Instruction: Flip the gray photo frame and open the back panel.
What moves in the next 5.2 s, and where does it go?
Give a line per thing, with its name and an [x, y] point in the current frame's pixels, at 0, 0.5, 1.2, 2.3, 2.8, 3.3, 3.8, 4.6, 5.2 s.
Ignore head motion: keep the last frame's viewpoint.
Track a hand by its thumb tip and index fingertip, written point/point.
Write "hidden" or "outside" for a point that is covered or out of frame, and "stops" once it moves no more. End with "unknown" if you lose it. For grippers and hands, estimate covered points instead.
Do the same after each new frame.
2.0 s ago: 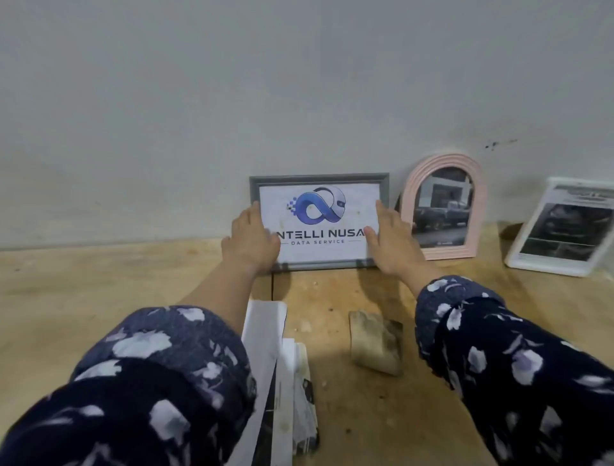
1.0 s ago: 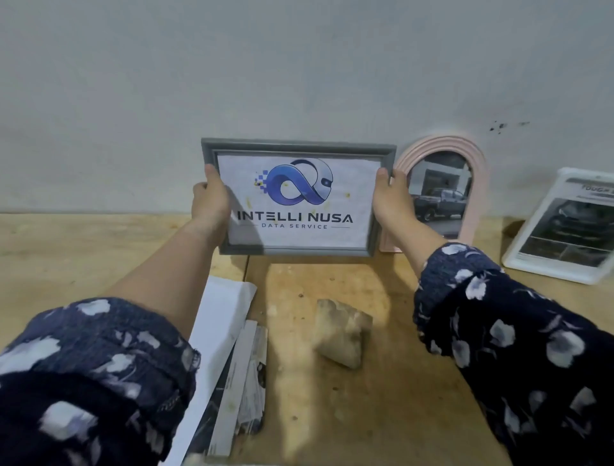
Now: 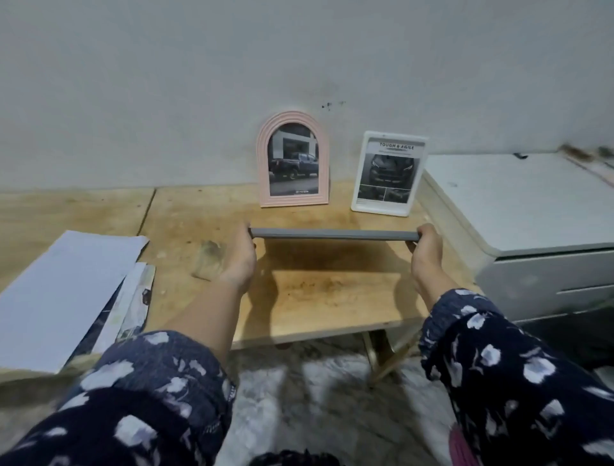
gray photo frame: [334, 234] [324, 278] [309, 283] stops
brown speckled back panel: hidden [323, 277] [308, 282] [308, 282] [308, 282] [315, 286] [313, 282] [307, 286] [304, 286]
left hand: [245, 220]/[258, 232] [260, 270]/[254, 285] [365, 302]/[339, 273] [378, 284]/[357, 275] [352, 257]/[333, 244] [357, 270]/[331, 236] [343, 267]/[325, 235] [328, 257]/[312, 228] [325, 266]/[291, 243]
right hand: [422, 227]/[416, 234] [402, 268]/[390, 281] [386, 297]/[380, 290] [390, 294]/[372, 282] [377, 290]/[372, 287] [376, 294]/[372, 289] [374, 292]/[370, 285] [343, 254]/[343, 234] [342, 253]/[340, 233]

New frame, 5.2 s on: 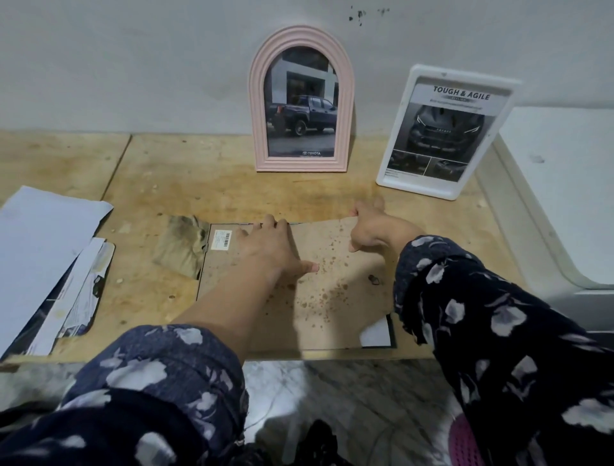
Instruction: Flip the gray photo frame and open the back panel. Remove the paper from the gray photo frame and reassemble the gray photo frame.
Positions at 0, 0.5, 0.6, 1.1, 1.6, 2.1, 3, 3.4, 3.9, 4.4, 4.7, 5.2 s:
brown speckled back panel: [294, 283] [296, 283] [295, 284] [298, 284] [300, 286] [295, 283] [354, 239] [471, 303] [475, 307] [480, 308] stops
white paper with blue logo: hidden hidden hidden hidden hidden hidden [308, 319] [308, 319] [308, 319] [308, 319] [308, 319] [297, 306]
left hand: [320, 265]/[284, 225] [311, 266]/[290, 218] [313, 259]/[290, 217] [302, 237]/[285, 205] [283, 281]/[256, 216] [283, 278]/[253, 210] [267, 233]/[222, 187] [407, 294]/[378, 250] [434, 333]/[418, 298] [402, 304]/[390, 271] [302, 281]/[284, 252] [268, 291]/[233, 272]
right hand: [349, 247]/[352, 217] [352, 247]/[353, 217] [362, 248]/[347, 219] [317, 244]/[319, 217] [324, 241]/[323, 230] [316, 243]/[318, 219] [462, 235]/[453, 235] [534, 352]/[520, 349] [531, 380]/[524, 379] [483, 347]/[534, 317] [378, 293]/[386, 273] [363, 288]/[384, 277]

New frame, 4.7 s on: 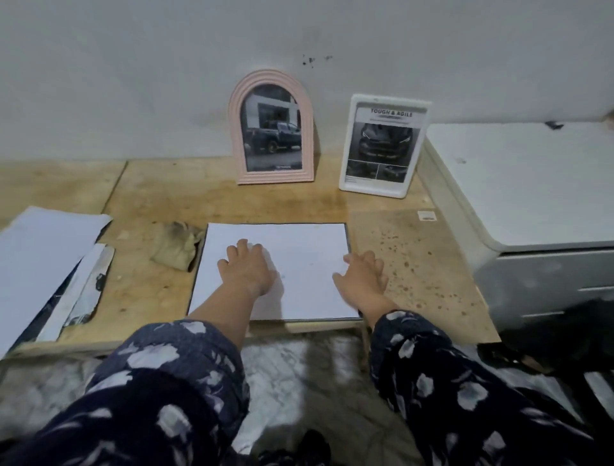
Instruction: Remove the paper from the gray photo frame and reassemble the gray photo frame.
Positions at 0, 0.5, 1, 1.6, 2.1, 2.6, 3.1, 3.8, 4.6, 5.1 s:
white paper with blue logo: [278, 270] [266, 271] [269, 270] [260, 240] [73, 266] outside outside outside stops
paper with dark logo print and white back: [40, 264] [40, 264] [40, 264] [40, 264] [40, 264] [40, 264] [40, 264] [40, 264] [85, 284] [67, 268]
left hand: [274, 266]/[258, 245] [246, 278]/[215, 265] [250, 279]/[221, 266] [187, 252]/[168, 236] outside outside outside outside outside outside
right hand: [338, 270]/[345, 256] [326, 269]/[344, 261] [336, 260]/[336, 256] [331, 226]/[331, 221] [161, 221]/[165, 215] outside outside [3, 236]/outside [76, 241]/[106, 222] [61, 233]/[87, 220]

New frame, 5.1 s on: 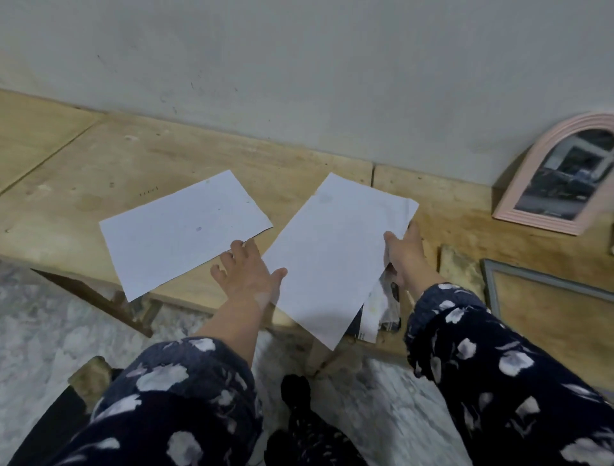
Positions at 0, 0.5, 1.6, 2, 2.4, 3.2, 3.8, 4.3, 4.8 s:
paper with dark logo print and white back: [338, 255] [366, 270] outside outside outside outside stops
left hand: [282, 265]/[250, 242] [308, 283]/[268, 255] [554, 329]/[537, 307] [557, 359]/[530, 336] [562, 353]/[532, 319] outside outside outside [555, 329]/[499, 306]
right hand: [389, 232]/[399, 223] [413, 247]/[409, 245] outside outside outside outside outside outside outside

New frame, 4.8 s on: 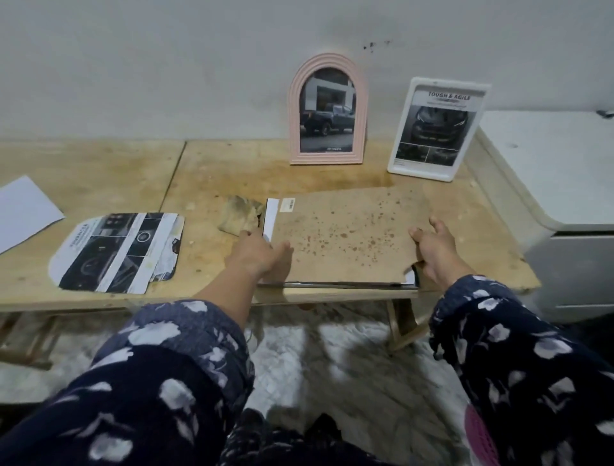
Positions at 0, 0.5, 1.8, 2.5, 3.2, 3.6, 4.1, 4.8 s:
brown speckled back panel: [347, 236] [335, 233] [335, 238] [338, 239] [338, 235] [338, 236] [336, 240] [333, 240]
left hand: [287, 240]/[259, 237] [296, 255]/[268, 247] [336, 277]/[298, 236] [338, 282]/[326, 238] [356, 260]/[350, 213] [354, 260]/[348, 216] [345, 248]/[344, 201] [339, 247]/[333, 199]
right hand: [410, 230]/[427, 217] [397, 221]/[413, 209] [345, 282]/[369, 229] [343, 282]/[365, 231] [398, 249]/[391, 231] [385, 240]/[380, 209] [367, 231]/[365, 200] [353, 231]/[360, 207]

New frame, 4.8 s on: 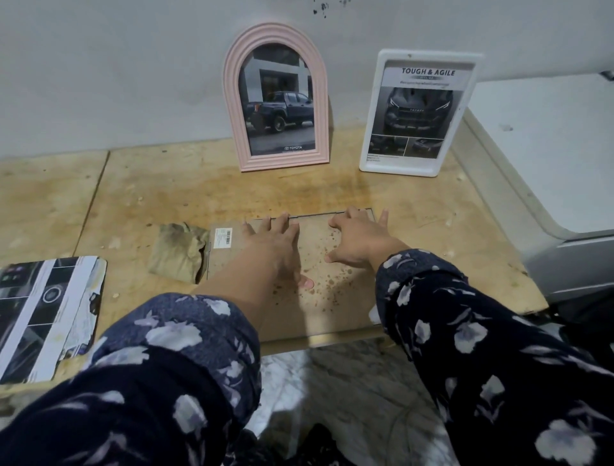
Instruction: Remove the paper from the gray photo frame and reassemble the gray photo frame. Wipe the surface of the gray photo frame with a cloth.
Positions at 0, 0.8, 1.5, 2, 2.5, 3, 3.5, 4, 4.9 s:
gray photo frame: [293, 276] [293, 276] [293, 276] [297, 278] [302, 240] [301, 249] [226, 259] [19, 246] [181, 237]
paper with dark logo print and white back: hidden hidden hidden hidden hidden [302, 248] [227, 258] [19, 246] [182, 237]
tan cloth: [178, 252] [178, 252] [178, 252] [178, 252] [178, 252] [178, 252] [177, 259] [175, 265] [240, 177]
left hand: [306, 279]/[295, 216] [251, 275]/[236, 216] [248, 272]/[230, 217] [220, 291]/[201, 281] [135, 227]/[183, 240] [188, 250]/[198, 239] [107, 259]/[125, 266] outside [86, 239]/[102, 241]
right hand: [322, 256]/[329, 222] [258, 248]/[267, 215] [258, 253]/[262, 223] [377, 268]/[389, 259] [465, 204]/[407, 222] [430, 192]/[386, 209] [351, 200]/[324, 214] [175, 252]/[180, 230] [242, 186]/[238, 174]

